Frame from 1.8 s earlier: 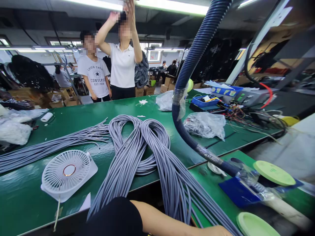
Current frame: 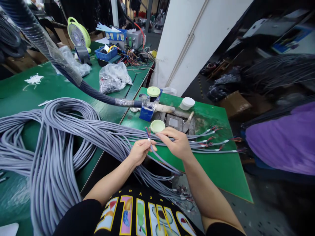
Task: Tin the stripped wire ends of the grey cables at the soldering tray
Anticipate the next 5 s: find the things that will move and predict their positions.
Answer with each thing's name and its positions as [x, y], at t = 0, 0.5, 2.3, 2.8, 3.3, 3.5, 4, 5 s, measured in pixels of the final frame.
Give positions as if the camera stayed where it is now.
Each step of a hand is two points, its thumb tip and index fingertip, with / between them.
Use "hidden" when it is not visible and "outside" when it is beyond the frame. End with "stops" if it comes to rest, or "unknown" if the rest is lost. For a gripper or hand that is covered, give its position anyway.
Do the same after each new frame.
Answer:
grey cable with stripped wire ends: [155, 152] [155, 153] [157, 150] [172, 143] [186, 136] [191, 133] [181, 130] [196, 128]
left hand: [151, 142]/[156, 144] [150, 140]/[154, 144] [148, 142]/[152, 137] [157, 142]/[155, 140] [148, 140]/[150, 136] [148, 141]/[149, 138] stops
right hand: [159, 135]/[156, 138] [161, 142]/[152, 142] [158, 152]/[151, 150] unknown

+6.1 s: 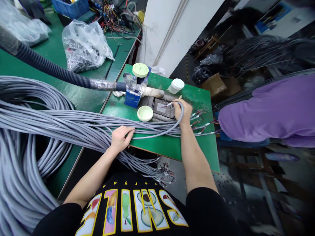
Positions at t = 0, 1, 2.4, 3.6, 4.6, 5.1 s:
grey cable with stripped wire ends: [182, 113] [151, 168] [151, 165] [151, 170] hidden hidden
left hand: [133, 131]/[136, 130] [149, 147]/[148, 149] [143, 141]/[139, 143] [153, 152]/[150, 156] [166, 145]/[163, 140] unknown
right hand: [175, 102]/[172, 102] [154, 169]/[146, 171] [153, 167]/[146, 165] [154, 171]/[147, 173] unknown

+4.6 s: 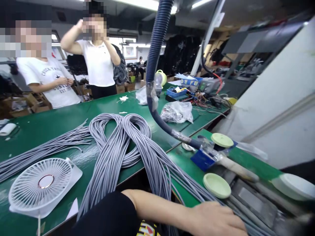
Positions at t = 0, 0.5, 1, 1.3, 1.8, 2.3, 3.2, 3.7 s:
grey cable with stripped wire ends: hidden hidden outside [226, 231] [225, 231] [220, 222] [210, 214] [206, 212]

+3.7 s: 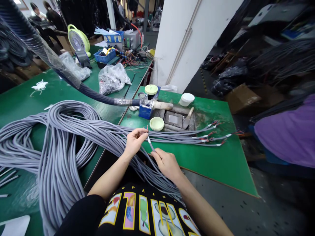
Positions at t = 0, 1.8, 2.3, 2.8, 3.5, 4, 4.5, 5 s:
grey cable with stripped wire ends: [153, 149] hidden hidden [173, 156] [186, 152] [184, 152] [196, 145] [194, 146]
left hand: [150, 133]/[148, 131] [156, 141]/[153, 142] [155, 145]/[159, 138] [151, 138]/[153, 138] [150, 140]/[151, 140] stops

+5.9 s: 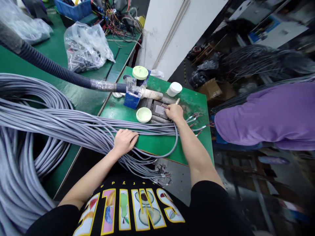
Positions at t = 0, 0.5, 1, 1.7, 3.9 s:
grey cable with stripped wire ends: [177, 136] [182, 142] [179, 161] [156, 160] [153, 153]
left hand: [137, 136]/[138, 135] [138, 136]/[138, 135] [142, 135]/[142, 131] [139, 131]/[140, 127] [150, 147]/[153, 141]
right hand: [166, 109]/[166, 110] [170, 112]/[171, 117] [162, 126]/[169, 135] [138, 130]/[146, 139] [145, 135]/[152, 138]

